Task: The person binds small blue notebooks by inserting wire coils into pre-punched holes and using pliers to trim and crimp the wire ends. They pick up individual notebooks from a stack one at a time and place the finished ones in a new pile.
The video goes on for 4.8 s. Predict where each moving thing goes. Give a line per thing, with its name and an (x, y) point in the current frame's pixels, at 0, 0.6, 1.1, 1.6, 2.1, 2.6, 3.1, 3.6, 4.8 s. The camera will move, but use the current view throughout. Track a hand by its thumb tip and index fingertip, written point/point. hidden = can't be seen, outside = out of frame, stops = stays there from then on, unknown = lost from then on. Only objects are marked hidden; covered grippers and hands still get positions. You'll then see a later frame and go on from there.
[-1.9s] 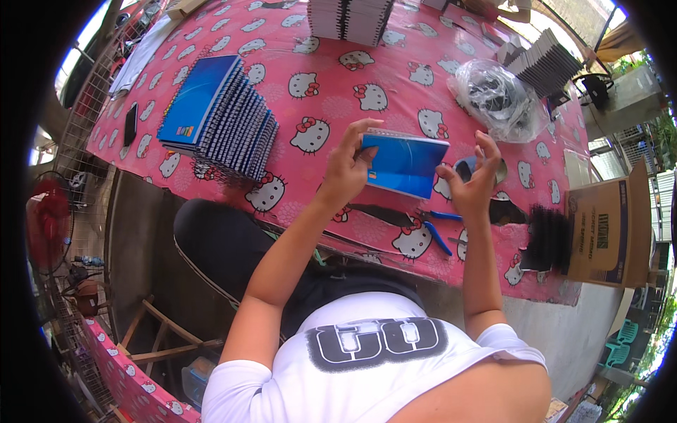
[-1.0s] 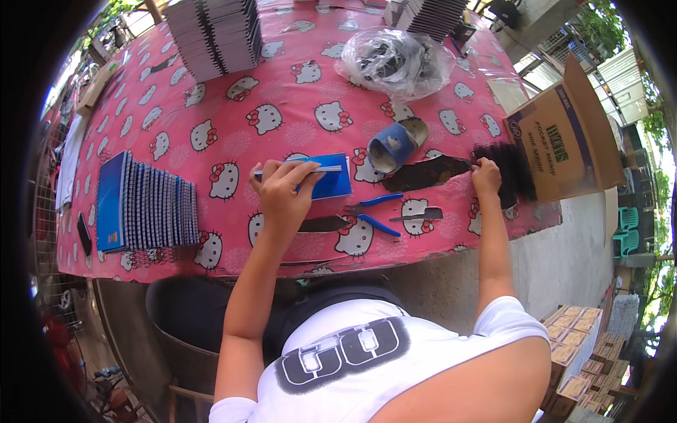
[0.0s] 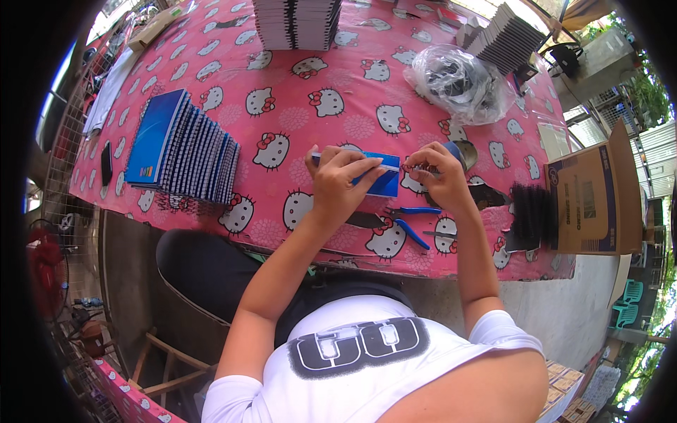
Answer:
small blue notebook: (358, 163) (356, 164) (361, 163) (368, 163) (362, 161) (365, 155) (367, 154) (360, 163) (294, 208)
blue slide sandal: (457, 157) (457, 157) (457, 157) (457, 157) (442, 163) (446, 133) (448, 130) (405, 117) (405, 140)
black wire coil: (415, 169) (407, 169) (395, 166) (392, 165) (384, 163) (385, 157) (384, 154) (368, 148) (292, 184)
left hand: (380, 171)/(374, 161) (376, 171)/(375, 160) (375, 169)/(373, 160) (378, 170)/(377, 164) (374, 169)/(373, 161) (380, 166)/(371, 152) (379, 165)/(370, 149) (336, 149)/(328, 128) (272, 207)/(266, 190)
right hand: (410, 176)/(406, 164) (410, 173)/(403, 164) (393, 176)/(401, 160) (393, 170)/(399, 160) (462, 160)/(456, 142) (456, 149)/(458, 134) (421, 141)/(422, 131) (396, 134)/(393, 116) (281, 192)/(284, 176)

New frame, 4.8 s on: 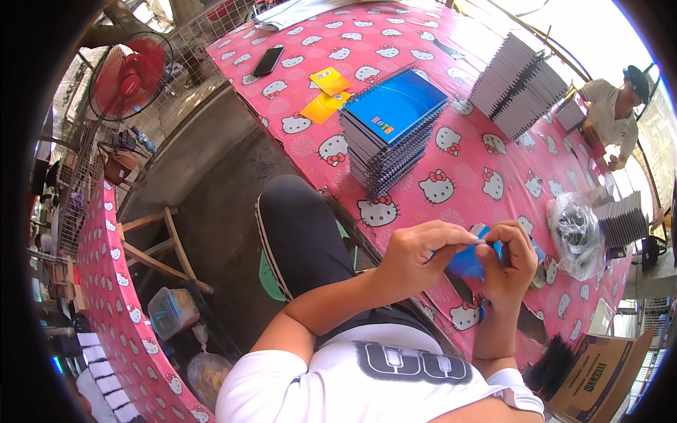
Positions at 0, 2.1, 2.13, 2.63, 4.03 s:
small blue notebook: (469, 258) (395, 104) stops
black wire coil: (481, 242) (413, 121) stops
left hand: (459, 246)/(471, 234) (468, 223)/(474, 209) (470, 223)/(474, 212) (465, 230)/(467, 226) (498, 261)/(504, 257)
right hand: (475, 243)/(487, 235) (465, 262)/(463, 246) (464, 262)/(462, 247) (470, 254)/(467, 241) (547, 340)/(552, 344)

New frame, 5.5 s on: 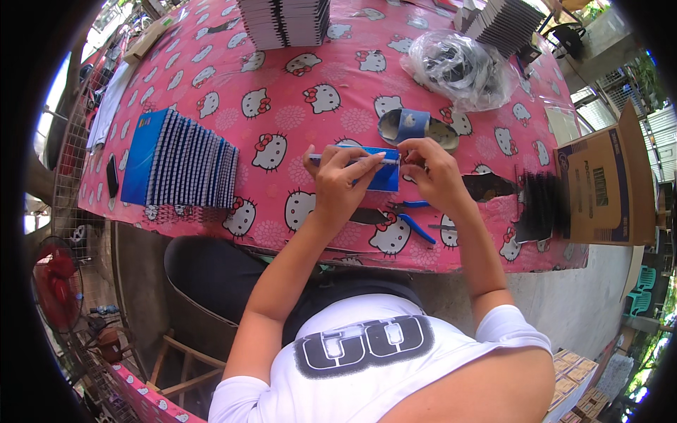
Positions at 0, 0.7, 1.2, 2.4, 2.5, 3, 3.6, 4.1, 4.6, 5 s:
small blue notebook: (358, 161) (357, 161) (361, 160) (370, 156) (372, 150) (363, 160) (372, 161) (370, 158) (365, 155) (332, 141)
blue slide sandal: (417, 129) (417, 129) (417, 129) (461, 145) (414, 130) (382, 117) (406, 128) stops
blue-handled pliers: (408, 215) (408, 215) (408, 215) (408, 215) (408, 215) (408, 215) (408, 215) (418, 212) (398, 192) (336, 180)
black wire coil: (395, 162) (386, 163) (391, 161) (390, 159) (390, 153) (369, 149) (378, 141) (375, 131) (365, 124) (338, 127)
left hand: (377, 167)/(381, 157) (375, 168)/(369, 160) (376, 167)/(371, 158) (383, 165)/(372, 154) (381, 165)/(371, 151) (343, 150)/(332, 128) (342, 152)/(338, 134) (336, 148)/(331, 136) (330, 144)/(323, 138) (320, 159)/(309, 154)
right hand: (402, 166)/(401, 146) (392, 168)/(394, 152) (390, 169)/(396, 157) (428, 138)/(427, 122) (421, 140)/(422, 123) (396, 135)/(396, 115) (435, 168)/(443, 134) (420, 225)/(426, 202) (402, 205)/(409, 178) (349, 191)/(355, 160)

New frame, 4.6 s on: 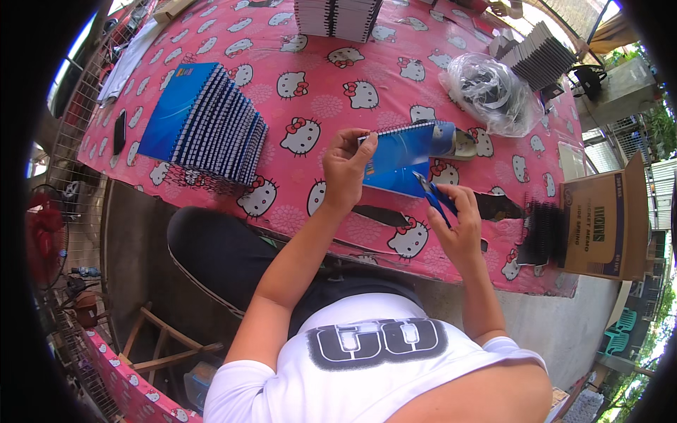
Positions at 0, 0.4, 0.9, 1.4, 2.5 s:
small blue notebook: (398, 158) (374, 137) (197, 126) (195, 101) (178, 105)
small blue notebook: (416, 184) (416, 184) (416, 184) (416, 184) (385, 168)
blue-handled pliers: (436, 198) (395, 175) (427, 230) (423, 236) (423, 236)
black wire coil: (402, 128) (380, 125) (272, 97) (174, 88) (200, 104)
left hand: (372, 140)/(366, 133) (366, 152)/(359, 145) (122, 86)/(120, 63) (142, 127)/(148, 134) (334, 157)/(340, 150)
right hand: (429, 212)/(440, 187) (393, 188)/(404, 160) (427, 239)/(433, 216) (403, 187)/(405, 167) (378, 182)/(364, 174)

